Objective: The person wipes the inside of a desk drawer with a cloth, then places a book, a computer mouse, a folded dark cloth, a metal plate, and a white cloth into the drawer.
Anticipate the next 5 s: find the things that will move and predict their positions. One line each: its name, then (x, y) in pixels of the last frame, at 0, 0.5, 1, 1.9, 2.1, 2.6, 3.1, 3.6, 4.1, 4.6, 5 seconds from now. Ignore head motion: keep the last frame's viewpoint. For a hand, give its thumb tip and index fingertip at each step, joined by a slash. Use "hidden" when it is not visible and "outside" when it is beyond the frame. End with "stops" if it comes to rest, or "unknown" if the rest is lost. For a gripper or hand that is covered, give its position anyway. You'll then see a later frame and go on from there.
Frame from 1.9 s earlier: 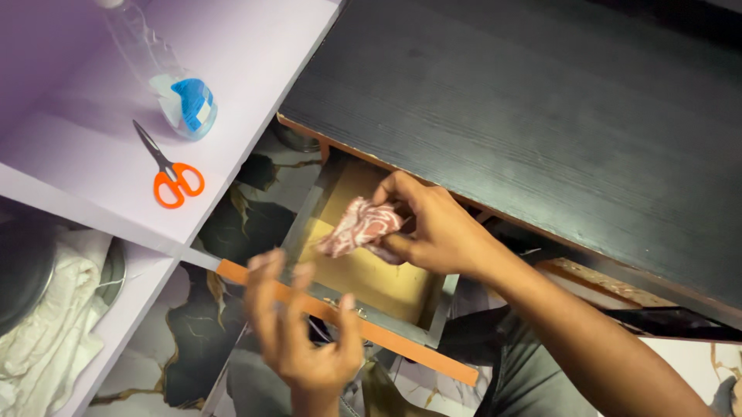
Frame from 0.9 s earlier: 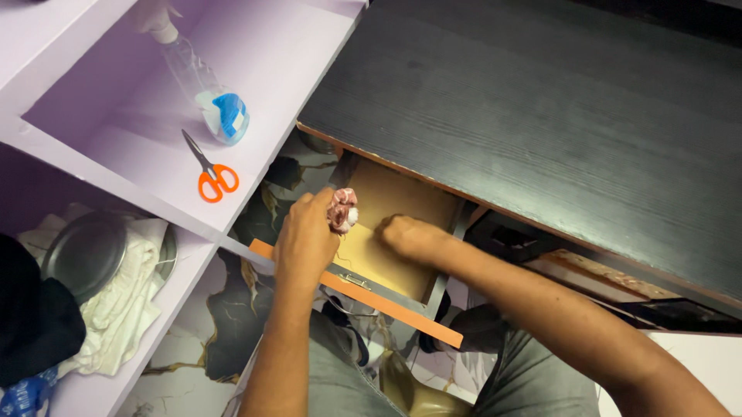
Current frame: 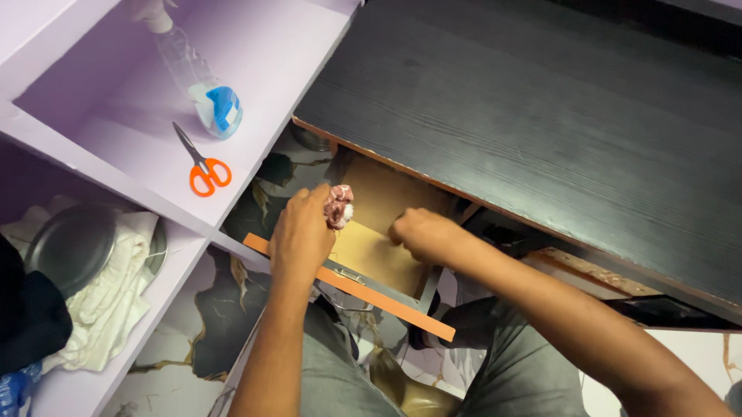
right hand: (412, 242)/(394, 241) (410, 248)/(402, 246) (404, 290)/(392, 277) (405, 256)/(403, 247) (400, 246)/(402, 243) (455, 263)/(452, 262) (470, 292)/(471, 283) (397, 242)/(386, 223) (392, 249)/(392, 216) (396, 247)/(395, 222) (492, 278)/(494, 266)

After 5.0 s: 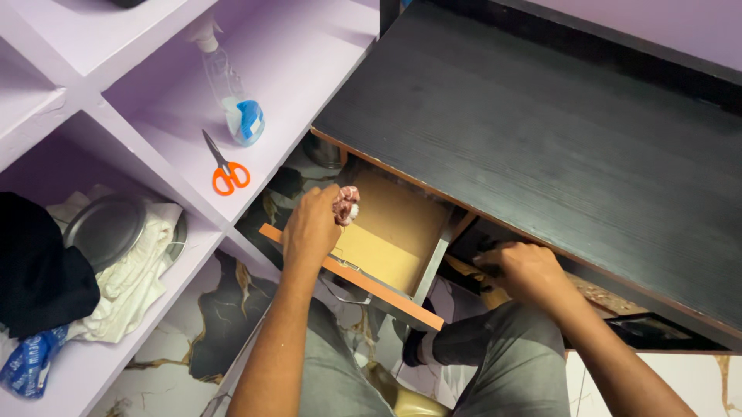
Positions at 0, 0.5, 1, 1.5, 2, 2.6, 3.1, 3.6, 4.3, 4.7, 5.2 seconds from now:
red and white patterned cloth: (347, 205) (346, 207) (347, 208) (352, 210) (361, 216) (387, 244) (402, 231) (422, 212) (419, 282) (385, 220) (385, 266)
left hand: (337, 222)/(337, 199) (336, 221)/(337, 200) (338, 222)/(339, 198) (344, 222)/(343, 198) (351, 231)/(355, 171) (337, 216)/(346, 182) (332, 214)/(342, 186) (332, 211)/(340, 190) (329, 211)/(340, 196) stops
right hand: (486, 282)/(488, 272) (412, 250)/(415, 244) (394, 243)/(390, 216) (466, 268)/(464, 254) (359, 235)/(362, 193) (408, 245)/(388, 234) (398, 279)/(397, 277) (448, 226)/(433, 216) (410, 280)/(424, 278) (408, 237)/(410, 227) (407, 271)/(397, 273)

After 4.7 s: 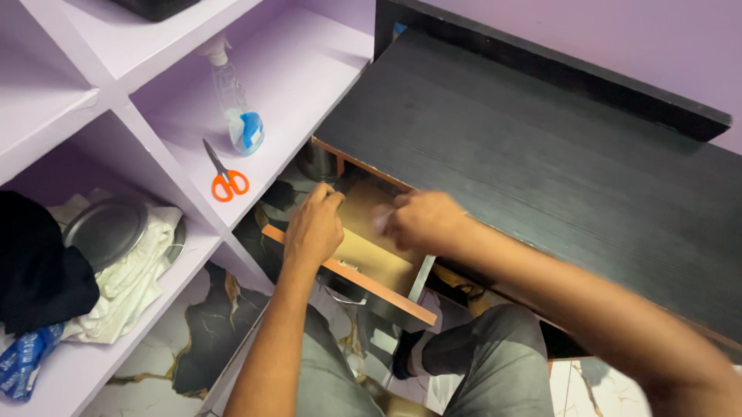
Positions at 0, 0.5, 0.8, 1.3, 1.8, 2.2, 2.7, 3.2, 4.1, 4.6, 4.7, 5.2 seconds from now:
red and white patterned cloth: (384, 219) (380, 267) (402, 286) (491, 205) (366, 240) (390, 222) (412, 172) (489, 141) (538, 167) stops
left hand: (333, 210)/(342, 197) (331, 214)/(339, 202) (329, 217)/(338, 201) (332, 216)/(340, 207) (331, 214)/(338, 205) (332, 213)/(341, 206) (334, 216)/(341, 205) (338, 217)/(344, 207) (24, 247)/outside outside outside outside
right hand: (404, 238)/(405, 229) (401, 275)/(391, 277) (402, 294)/(403, 296) (420, 243)/(437, 246) (364, 259)/(358, 251) (406, 217)/(390, 203) (411, 159)/(414, 149) (495, 126)/(493, 125) (244, 207)/(243, 160) outside outside outside

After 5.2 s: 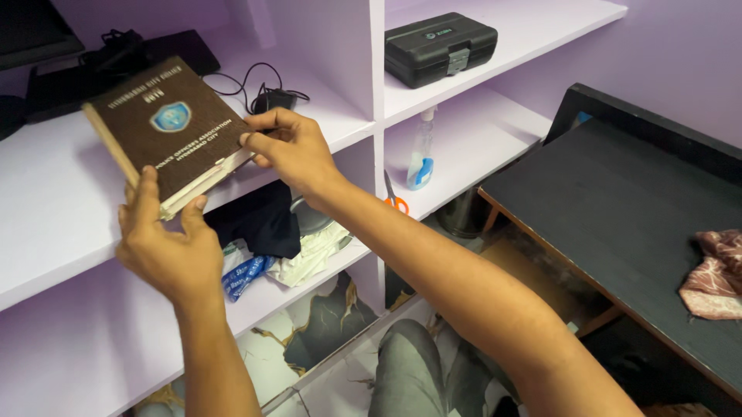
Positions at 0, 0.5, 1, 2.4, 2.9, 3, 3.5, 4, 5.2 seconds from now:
brown book with blue crest: (172, 131) (391, 162) (499, 296) (496, 287) (499, 288) (500, 287) (501, 285) (499, 286) (506, 300)
left hand: (196, 205)/(153, 173) (357, 259)/(328, 214) (466, 301)/(484, 265) (477, 290)/(482, 284) (477, 288)/(482, 284) (474, 290)/(477, 289) (479, 296)/(477, 299) (469, 296)/(463, 296) (309, 121)/(260, 69)
right hand: (244, 137)/(243, 124) (504, 157)/(500, 105) (554, 303)/(539, 293) (526, 286)/(520, 291) (534, 304)/(551, 283) (526, 315)/(538, 273) (502, 326)/(496, 281) (507, 324)/(502, 279) (399, 219)/(394, 165)

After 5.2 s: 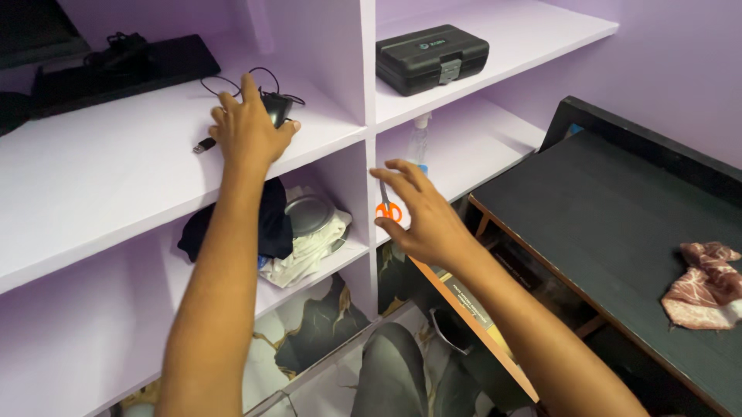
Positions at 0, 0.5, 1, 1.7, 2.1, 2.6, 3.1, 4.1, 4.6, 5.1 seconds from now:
red and white patterned cloth: (704, 287) (704, 287) (704, 287) (704, 287) (717, 278) (529, 238) (518, 244) (641, 261) (511, 258) (641, 261)
black wired computer mouse: (274, 110) (291, 106) (530, 219) (521, 265) (527, 268) (516, 273) (490, 279) (477, 230) (456, 241) (484, 236)
left hand: (296, 126)/(248, 76) (300, 129)/(274, 87) (532, 245)/(521, 185) (519, 287)/(514, 245) (524, 290)/(523, 247) (521, 293)/(518, 254) (514, 289)/(510, 260) (499, 244)/(493, 229) (484, 244)/(477, 239) (501, 245)/(502, 227)
right hand: (378, 224)/(373, 172) (399, 226)/(406, 166) (535, 246)/(540, 213) (556, 289)/(561, 258) (700, 315)/(701, 283) (541, 281)/(540, 243) (520, 296)/(519, 258) (667, 265)/(653, 257) (511, 304)/(504, 273) (646, 273)/(637, 258)

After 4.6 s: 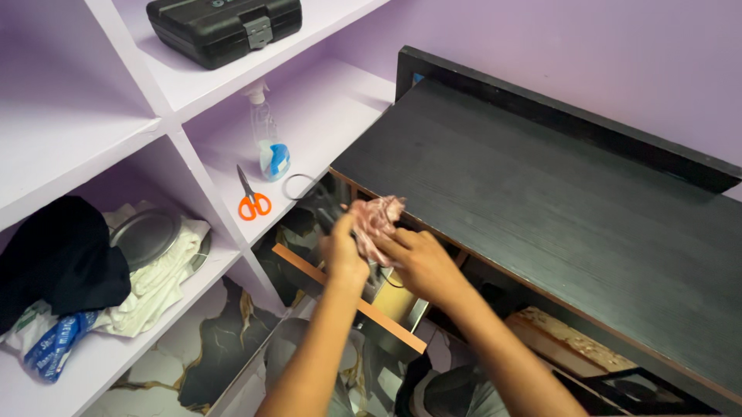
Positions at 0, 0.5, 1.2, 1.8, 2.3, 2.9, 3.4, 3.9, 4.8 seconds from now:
red and white patterned cloth: (376, 224) (480, 198) (516, 242) (544, 204) stops
black wired computer mouse: (329, 217) (349, 207) (307, 187) (351, 204) (397, 225) (401, 244) (417, 252) (375, 217) (392, 248)
left hand: (355, 214)/(348, 210) (363, 213)/(362, 194) (325, 197)/(322, 173) (378, 212)/(363, 197) (411, 242)/(397, 207) (397, 267)/(400, 228) (403, 266)/(412, 218) (403, 234)/(367, 199) (403, 273)/(390, 220)
right hand: (389, 267)/(375, 239) (487, 208)/(478, 196) (516, 246)/(506, 240) (533, 224)/(567, 195) (408, 238)/(410, 195) (473, 195)/(467, 195) (426, 225)/(423, 220) (413, 258)/(409, 254) (400, 216)/(399, 220)

